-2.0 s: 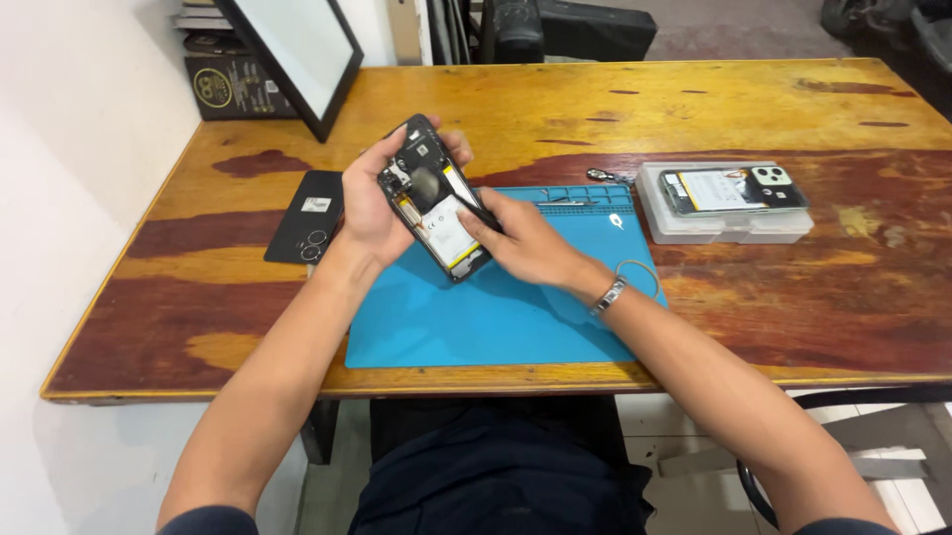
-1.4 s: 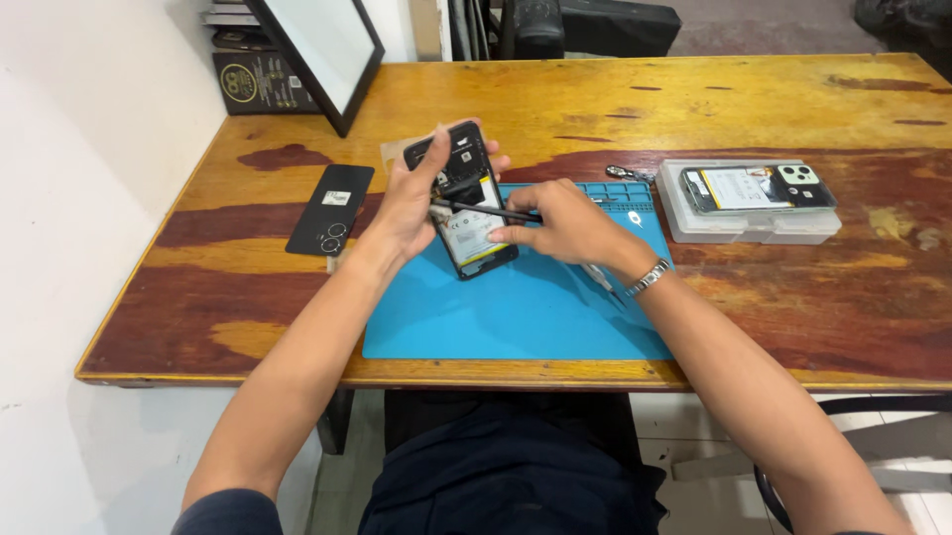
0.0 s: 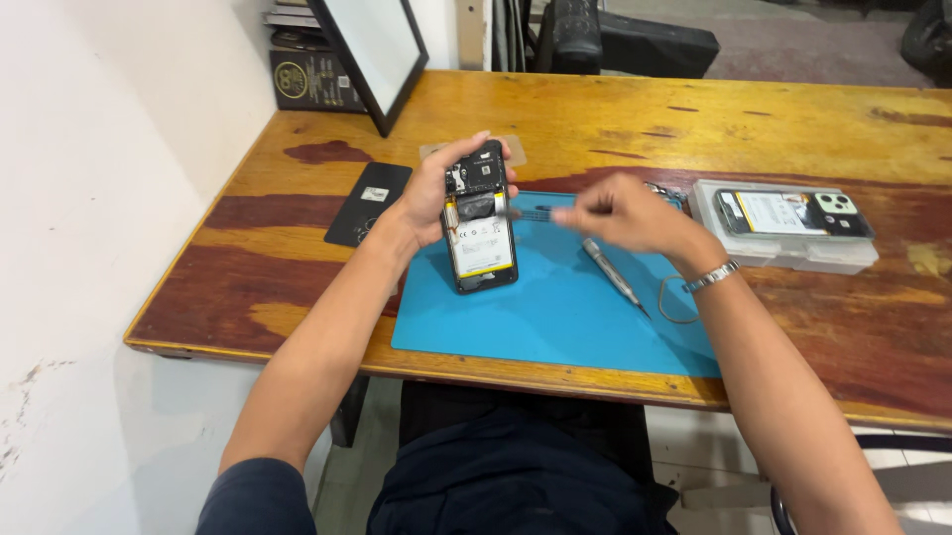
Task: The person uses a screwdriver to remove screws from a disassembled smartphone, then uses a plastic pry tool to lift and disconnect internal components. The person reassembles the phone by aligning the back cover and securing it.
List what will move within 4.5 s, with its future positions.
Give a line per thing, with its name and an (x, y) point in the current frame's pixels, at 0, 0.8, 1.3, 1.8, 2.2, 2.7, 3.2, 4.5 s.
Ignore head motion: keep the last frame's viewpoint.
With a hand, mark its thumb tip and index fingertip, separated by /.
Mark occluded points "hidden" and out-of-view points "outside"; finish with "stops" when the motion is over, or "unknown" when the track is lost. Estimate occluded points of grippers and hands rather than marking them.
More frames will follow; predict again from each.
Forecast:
black cleaning brush: (547, 214) (515, 270) (511, 271) (520, 259) (509, 234) (519, 225) (516, 223) (520, 233)
left hand: (480, 131)/(506, 154) (466, 144)/(511, 154) (439, 122)/(489, 154) (442, 113)/(501, 157) (449, 119)/(500, 165) (454, 126)/(505, 167) (454, 132)/(504, 171) (442, 132)/(492, 168)
right hand: (557, 227)/(594, 247) (516, 278)/(561, 274) (505, 280)/(559, 280) (506, 276)/(551, 270) (507, 242)/(544, 243) (518, 235)/(555, 242) (518, 233)/(555, 242) (517, 246)/(559, 248)

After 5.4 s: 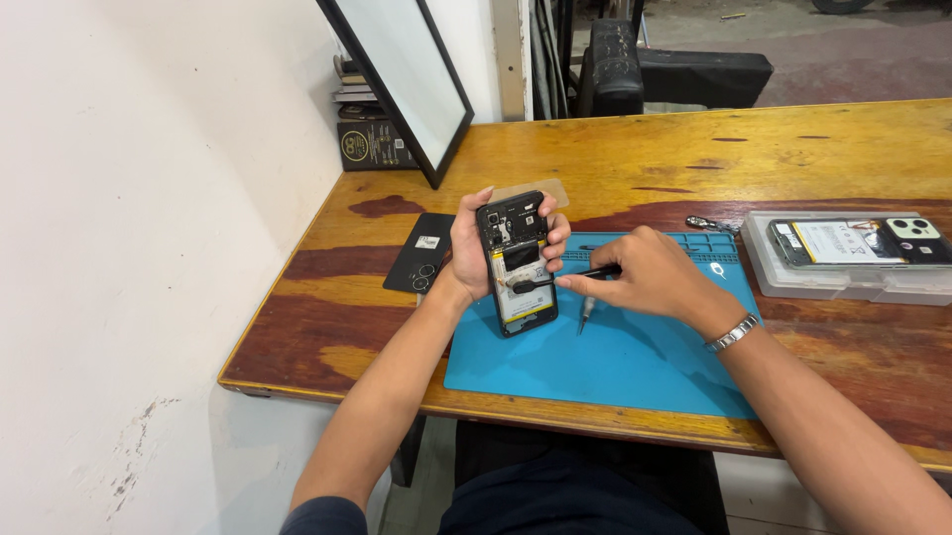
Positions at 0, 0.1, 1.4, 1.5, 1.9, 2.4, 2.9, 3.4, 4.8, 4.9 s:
black cleaning brush: (568, 278) (568, 279) (576, 297) (576, 296) (565, 268) (561, 268) (558, 271) (557, 273) (577, 250) (574, 252)
right hand: (566, 290)/(612, 296) (567, 290)/(611, 296) (566, 313)/(603, 306) (567, 310)/(597, 303) (570, 275)/(596, 286) (563, 277)/(592, 287) (560, 279)/(591, 294) (557, 280)/(590, 293) (580, 256)/(605, 272) (577, 258)/(607, 275)

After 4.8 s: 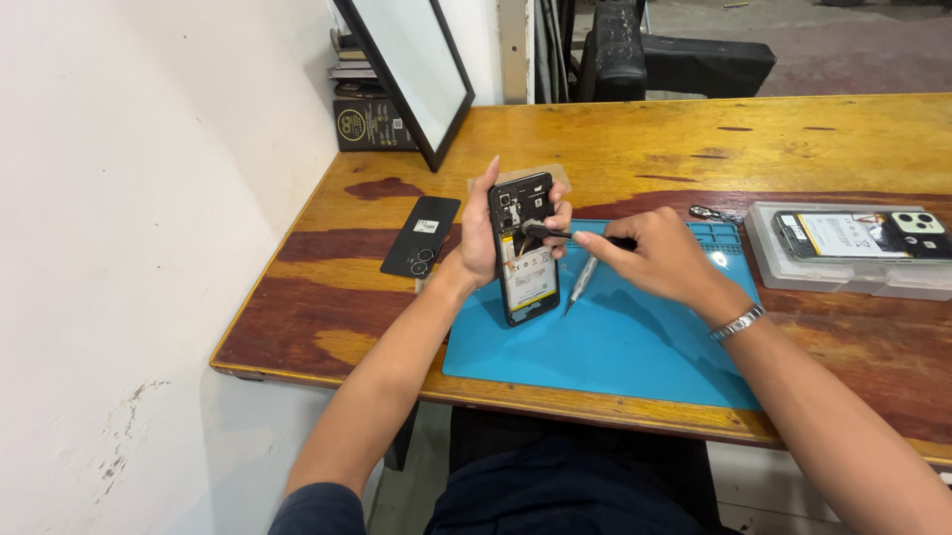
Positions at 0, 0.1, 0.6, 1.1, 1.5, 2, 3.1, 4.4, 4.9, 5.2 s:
black cleaning brush: (579, 236) (576, 237) (585, 223) (581, 243) (578, 261) (583, 220) (573, 236) (561, 275) (539, 302) (548, 269)
left hand: (488, 156)/(551, 202) (488, 156)/(553, 202) (497, 165)/(559, 199) (508, 161)/(549, 195) (491, 166)/(565, 208) (498, 160)/(584, 174) (515, 167)/(593, 171) (504, 161)/(582, 174) (508, 165)/(588, 182) (501, 159)/(576, 177)
right hand: (582, 242)/(606, 259) (578, 243)/(609, 262) (585, 225)/(605, 257) (584, 248)/(631, 271) (579, 265)/(611, 274) (588, 217)/(615, 229) (576, 241)/(594, 253) (559, 289)/(558, 252) (543, 316)/(525, 244) (549, 281)/(564, 263)

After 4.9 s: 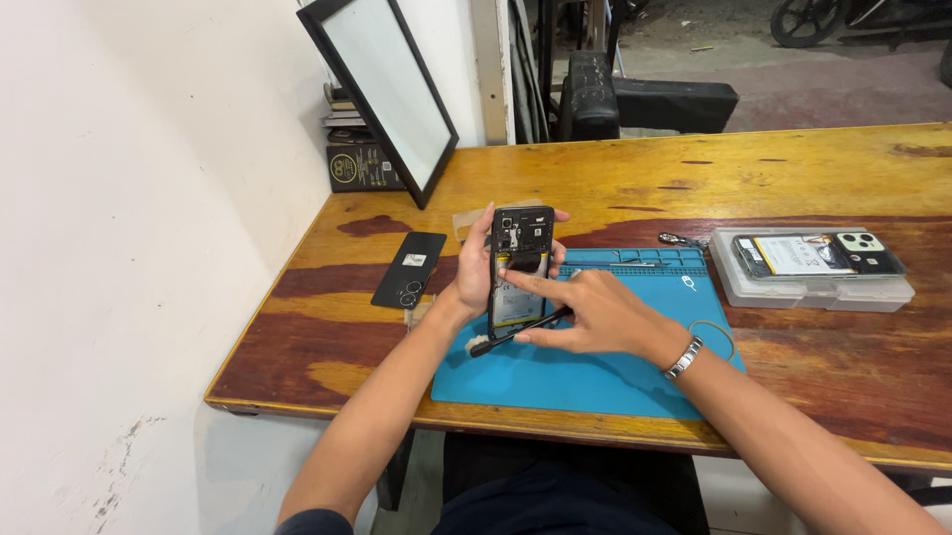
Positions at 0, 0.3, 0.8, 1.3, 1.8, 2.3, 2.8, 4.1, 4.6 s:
opened black smartphone: (519, 270) (515, 270) (523, 272) (509, 271) (508, 271) (501, 262) (511, 255) (464, 221) (470, 233)
black cleaning brush: (522, 330) (529, 298) (565, 276) (569, 285) (567, 266) (557, 309) (531, 295) (580, 250) (581, 300)
silver precision screwdriver: (550, 308) (550, 308) (550, 308) (550, 308) (550, 308) (550, 308) hidden (562, 273) (596, 273)
left hand: (488, 204)/(562, 217) (482, 199)/(551, 213) (491, 202)/(536, 218) (498, 199)/(512, 223) (496, 194)/(512, 222) (483, 194)/(509, 221) (469, 196)/(496, 211) (489, 231)/(437, 184) (492, 246)/(459, 215)
right hand: (526, 343)/(507, 276) (530, 310)/(544, 293) (564, 276)/(620, 286) (571, 284)/(627, 292) (564, 276)/(607, 283) (555, 315)/(597, 319) (534, 306)/(549, 307) (584, 268)/(568, 248) (586, 304)/(556, 293)

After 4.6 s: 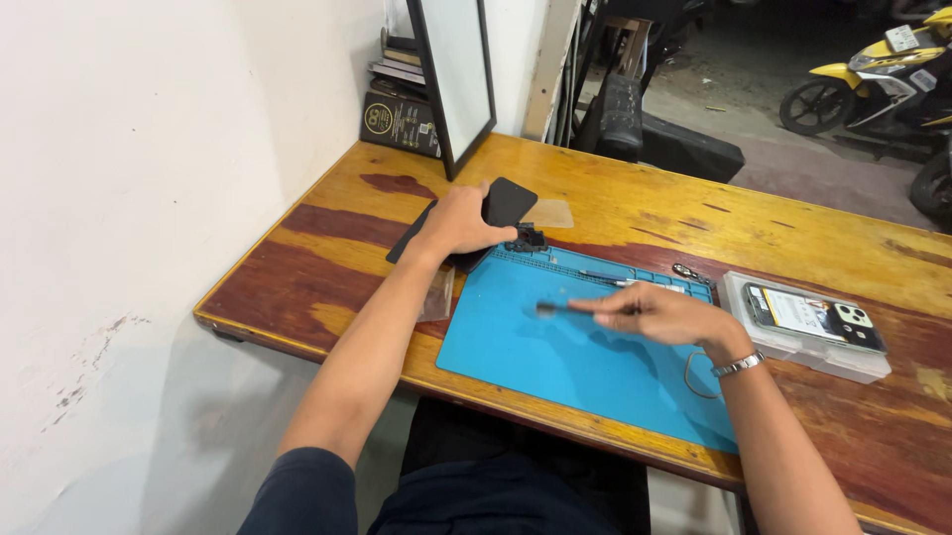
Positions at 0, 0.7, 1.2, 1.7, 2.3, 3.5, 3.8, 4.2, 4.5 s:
opened black smartphone: (491, 218) (496, 230) (508, 240) (507, 214) (506, 214) (490, 218) (495, 222) (507, 234) (523, 242)
black cleaning brush: (588, 309) (579, 279) (603, 293) (582, 276) (616, 286) (563, 272) (528, 263) (648, 270) (644, 263)
left hand: (511, 237)/(483, 198) (507, 253)/(500, 204) (520, 262)/(519, 215) (520, 215)/(520, 217) (524, 218)/(506, 218) (516, 203)/(506, 221) (515, 220)/(504, 223) (517, 257)/(523, 208) (524, 272)/(527, 212)
right hand: (591, 314)/(565, 297) (597, 307)/(568, 286) (622, 310)/(591, 290) (608, 295)/(570, 270) (627, 295)/(599, 279) (580, 285)/(554, 274) (540, 272)/(523, 257) (653, 291)/(650, 269) (638, 278)/(634, 253)

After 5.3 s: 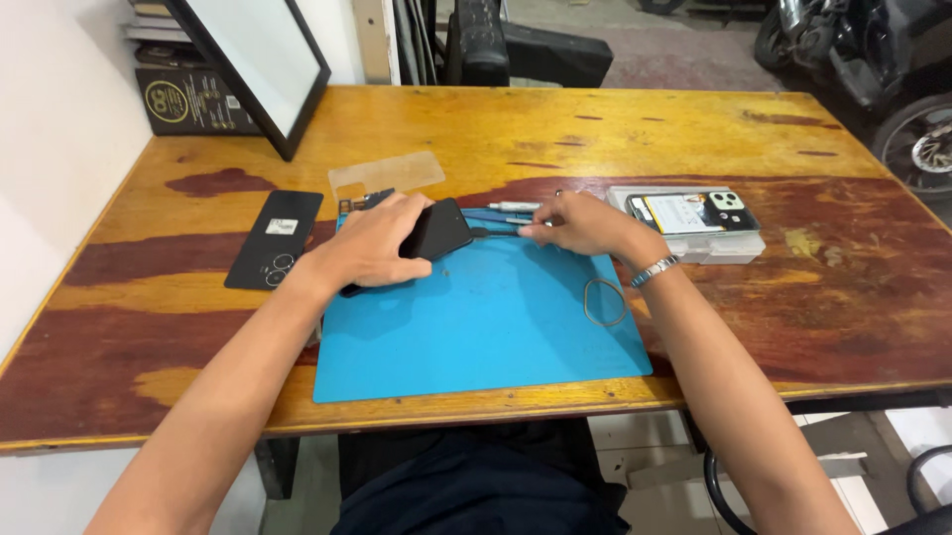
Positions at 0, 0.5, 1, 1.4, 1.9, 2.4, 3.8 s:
black cleaning brush: (513, 232) (568, 216) (568, 241) (642, 240) (519, 252) (645, 240) (669, 254)
left hand: (426, 270)/(429, 206) (432, 262)/(435, 205) (437, 265)/(436, 206) (437, 262)/(435, 204) (434, 262)/(433, 203) (445, 258)/(434, 203) (441, 262)/(435, 203)
right hand: (523, 234)/(536, 237) (578, 221)/(596, 226) (574, 246)/(585, 246) (655, 242)/(666, 238) (547, 268)/(502, 239) (674, 260)/(638, 229) (690, 287)/(671, 245)

